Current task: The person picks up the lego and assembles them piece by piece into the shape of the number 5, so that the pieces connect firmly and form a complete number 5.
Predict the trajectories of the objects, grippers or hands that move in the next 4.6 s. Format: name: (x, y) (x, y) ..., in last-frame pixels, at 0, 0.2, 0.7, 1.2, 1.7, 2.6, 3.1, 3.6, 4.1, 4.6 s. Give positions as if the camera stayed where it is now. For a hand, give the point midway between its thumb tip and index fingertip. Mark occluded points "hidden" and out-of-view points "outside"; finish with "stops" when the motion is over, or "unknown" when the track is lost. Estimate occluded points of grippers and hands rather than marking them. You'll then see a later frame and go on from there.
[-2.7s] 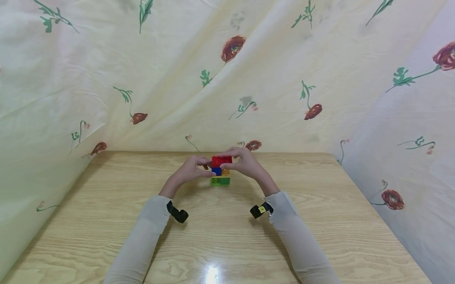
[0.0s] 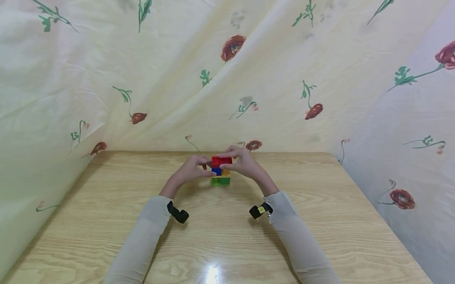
right hand: (226, 161) (226, 161) (226, 161) (226, 161) (226, 161) (227, 161) (230, 159) (237, 161) (236, 169) (236, 175)

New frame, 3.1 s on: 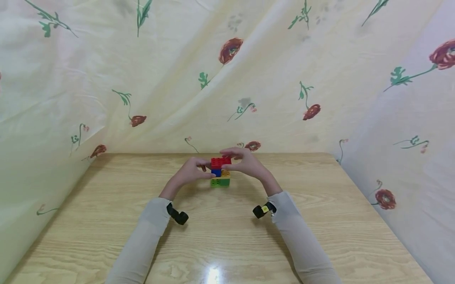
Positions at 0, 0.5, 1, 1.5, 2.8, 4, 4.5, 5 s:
left hand: (223, 172) (224, 171) (222, 169) (220, 169) (220, 169) (220, 163) stops
right hand: (229, 160) (236, 162) (236, 170) (235, 176) (235, 176) (237, 172) stops

